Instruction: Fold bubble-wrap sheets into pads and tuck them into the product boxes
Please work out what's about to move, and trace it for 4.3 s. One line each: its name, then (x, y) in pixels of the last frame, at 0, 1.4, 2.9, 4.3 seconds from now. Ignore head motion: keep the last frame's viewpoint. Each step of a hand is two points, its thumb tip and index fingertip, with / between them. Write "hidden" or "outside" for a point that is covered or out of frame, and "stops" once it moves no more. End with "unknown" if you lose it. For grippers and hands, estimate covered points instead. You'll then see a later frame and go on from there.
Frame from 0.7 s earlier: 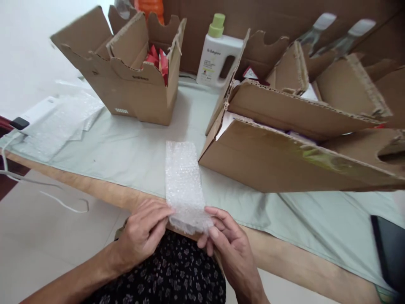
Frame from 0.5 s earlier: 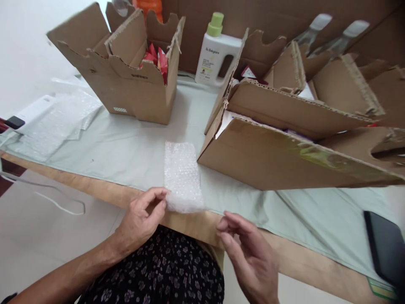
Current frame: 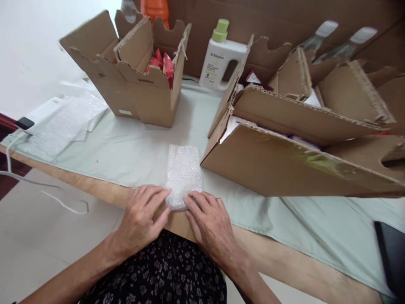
bubble-wrap sheet: (184, 176) (182, 187) hidden (210, 220)
left hand: (166, 201)/(172, 191) (167, 191)/(170, 184) (235, 193)/(263, 170) (189, 200)/(190, 165)

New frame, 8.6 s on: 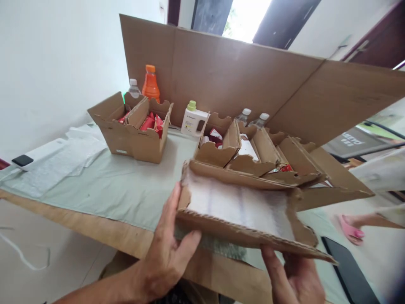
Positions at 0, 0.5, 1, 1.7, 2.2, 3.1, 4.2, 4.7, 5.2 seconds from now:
bubble-wrap sheet: (239, 207) (160, 168) (164, 162) (189, 126) (189, 123) stops
cardboard box of white and purple packs: (240, 213) (161, 175) (164, 167) (187, 139) (187, 126) stops
cardboard box with red snack bags: (149, 132) (149, 132) (149, 132) (149, 132) (149, 132) (187, 191) (213, 174) stops
bubble-wrap sheet: (51, 171) (51, 171) (51, 171) (51, 171) (51, 171) (51, 171) (51, 171) (62, 160) (101, 178)
left hand: (194, 224)/(178, 183) (157, 238)/(130, 199) (168, 234)/(149, 200) (196, 175)/(187, 148) (142, 198)/(145, 187) (131, 203)/(114, 178) (118, 183)/(118, 171) (74, 163)/(69, 162) (73, 203)/(86, 195)
right hand: (262, 236)/(273, 218) (193, 163)/(198, 142) (188, 159)/(190, 144) (192, 191)/(193, 179) (183, 178)/(179, 166) (236, 195)/(231, 185) (224, 218)/(227, 212) unknown

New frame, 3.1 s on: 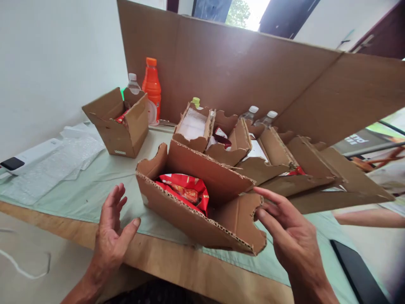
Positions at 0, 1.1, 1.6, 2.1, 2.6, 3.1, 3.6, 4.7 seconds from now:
cardboard box with red snack bags: (197, 201) (228, 184) stops
bubble-wrap sheet: (43, 173) (43, 173) (58, 162) (102, 188) outside (201, 241) (197, 239) (184, 262)
left hand: (136, 213)/(117, 186) (120, 188)/(120, 174) (71, 165)/(66, 164) (70, 218)/(85, 207) (188, 297)/outside (166, 263)/(181, 254) (180, 257)/(190, 237) (146, 219)/(163, 212)
right hand: (255, 208)/(247, 196) (233, 226)/(235, 219) unknown

